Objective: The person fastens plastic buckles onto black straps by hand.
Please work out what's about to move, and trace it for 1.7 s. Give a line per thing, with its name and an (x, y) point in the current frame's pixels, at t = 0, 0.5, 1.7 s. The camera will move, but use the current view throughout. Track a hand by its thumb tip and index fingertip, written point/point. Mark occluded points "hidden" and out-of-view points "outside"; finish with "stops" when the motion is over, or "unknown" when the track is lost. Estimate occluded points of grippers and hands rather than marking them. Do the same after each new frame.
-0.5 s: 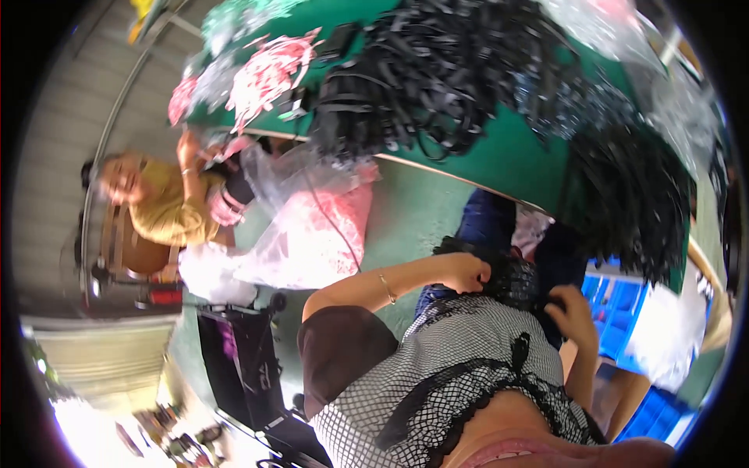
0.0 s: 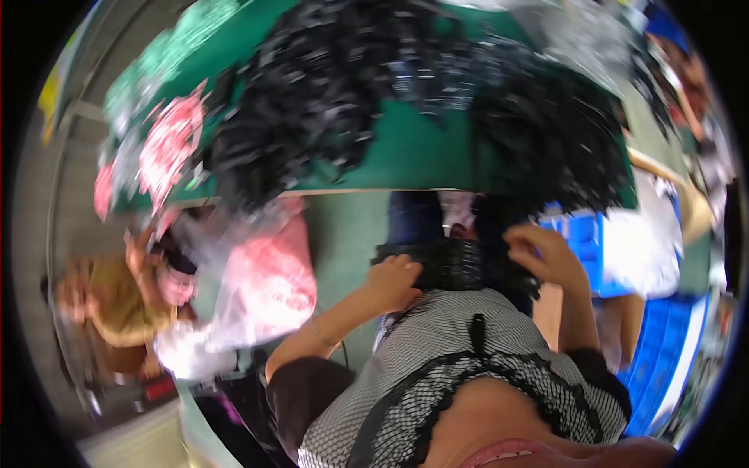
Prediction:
left hand: (420, 293)/(419, 269) (475, 197)/(474, 185) (491, 127)/(487, 111)
right hand: (517, 255)/(516, 238) (503, 131)/(509, 120) (526, 109)/(522, 110)

